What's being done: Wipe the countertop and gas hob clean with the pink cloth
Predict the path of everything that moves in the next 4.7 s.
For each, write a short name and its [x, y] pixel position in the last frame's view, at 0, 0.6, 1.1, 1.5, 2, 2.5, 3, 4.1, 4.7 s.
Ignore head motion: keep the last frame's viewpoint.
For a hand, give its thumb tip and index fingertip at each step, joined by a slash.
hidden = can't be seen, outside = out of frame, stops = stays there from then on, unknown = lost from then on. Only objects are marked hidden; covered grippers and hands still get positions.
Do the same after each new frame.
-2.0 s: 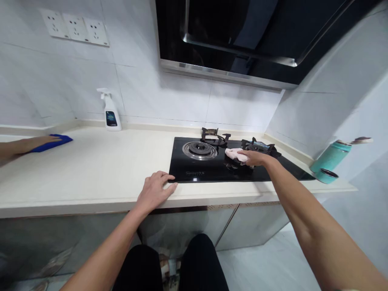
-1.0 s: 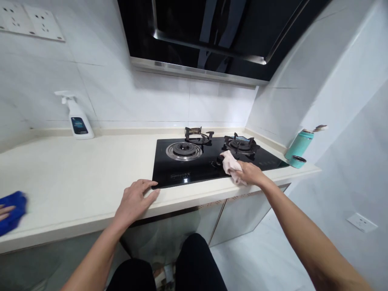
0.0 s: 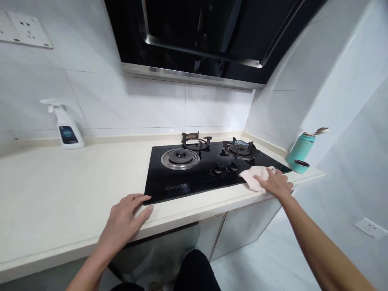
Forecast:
pink cloth: [256, 177] [140, 233] [236, 201] [234, 198] [138, 228] [161, 213] [189, 185] [142, 188] [152, 229]
left hand: [150, 206]/[151, 200] [141, 199]/[146, 196] [144, 202]/[148, 200] [149, 201]/[152, 199] [137, 198]/[140, 187] [162, 206]/[163, 194] [202, 184]/[196, 173] [147, 181]/[141, 179] [169, 234]/[171, 214]
right hand: [254, 173]/[264, 169] [134, 242]/[137, 206] [241, 205]/[236, 194] [238, 203]/[232, 181] [137, 225]/[134, 197] [206, 190]/[204, 185] [208, 191]/[206, 187] [207, 192]/[206, 184] [209, 193]/[208, 184]

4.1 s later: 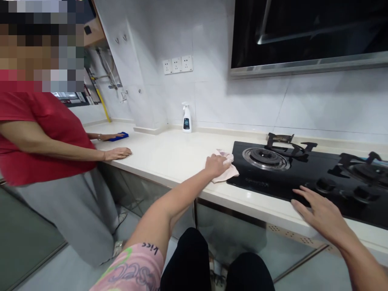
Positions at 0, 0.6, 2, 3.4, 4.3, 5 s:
pink cloth: [224, 167] [231, 199] [264, 202] hidden [260, 202] outside
left hand: [230, 163]/[225, 160] [244, 210]/[248, 196] [285, 223]/[277, 204] [233, 179]/[234, 176] [245, 211]/[247, 184] [250, 204]/[248, 187]
right hand: [294, 201]/[293, 192] [297, 203]/[296, 194] [304, 192]/[293, 191] unknown

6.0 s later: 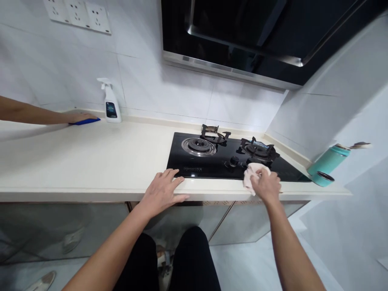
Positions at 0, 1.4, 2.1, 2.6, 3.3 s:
pink cloth: [255, 176] [173, 143] [152, 160] [155, 191] [158, 169]
left hand: [187, 195]/[183, 179] [188, 200]/[182, 177] [150, 188]/[142, 166] [158, 192]/[160, 177] [157, 170]/[154, 156]
right hand: [252, 177]/[255, 174] [173, 139]/[172, 134] [149, 165]/[148, 152] [192, 183]/[187, 176] [203, 191]/[199, 183]

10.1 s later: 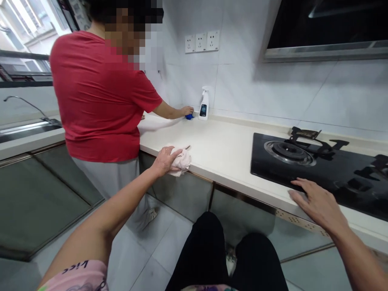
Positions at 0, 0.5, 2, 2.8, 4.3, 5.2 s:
pink cloth: [180, 161] [238, 181] [322, 203] outside [381, 212] outside
left hand: [179, 169]/[181, 151] [241, 192]/[241, 173] [240, 164]/[238, 163] stops
right hand: [292, 191]/[291, 184] [291, 187]/[290, 183] [316, 209]/[323, 195] outside [342, 203]/[346, 202] outside

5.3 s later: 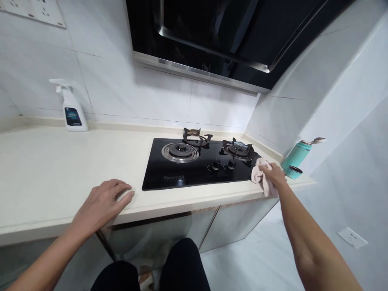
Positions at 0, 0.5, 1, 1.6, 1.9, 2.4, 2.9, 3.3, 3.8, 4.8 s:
pink cloth: [263, 175] [232, 188] [272, 183] [190, 198] [244, 175] [246, 169] [224, 156] [198, 159] [188, 166] [225, 160]
right hand: [260, 164]/[265, 166] [232, 191]/[233, 187] [269, 188]/[274, 184] [186, 210]/[188, 201] [241, 179]/[253, 167] [245, 165]/[243, 163] [219, 151]/[221, 151] [197, 164]/[196, 157] [183, 175]/[186, 165] [220, 152]/[224, 148]

